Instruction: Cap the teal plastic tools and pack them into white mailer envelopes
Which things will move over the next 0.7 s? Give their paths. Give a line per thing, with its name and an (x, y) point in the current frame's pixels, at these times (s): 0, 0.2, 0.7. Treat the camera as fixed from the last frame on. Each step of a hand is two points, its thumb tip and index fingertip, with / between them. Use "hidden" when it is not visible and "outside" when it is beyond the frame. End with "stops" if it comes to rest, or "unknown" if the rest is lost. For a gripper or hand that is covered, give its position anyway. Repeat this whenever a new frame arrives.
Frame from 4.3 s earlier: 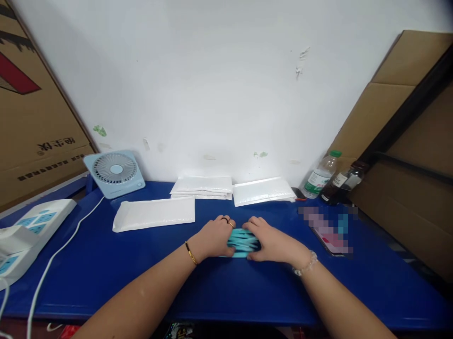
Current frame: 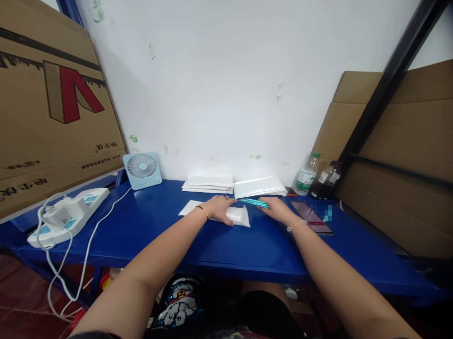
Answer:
bunch of teal plastic tools: (255, 202) (257, 208) (241, 212)
right hand: (261, 206)/(259, 207) (266, 209)/(262, 209) (243, 210)/(242, 209)

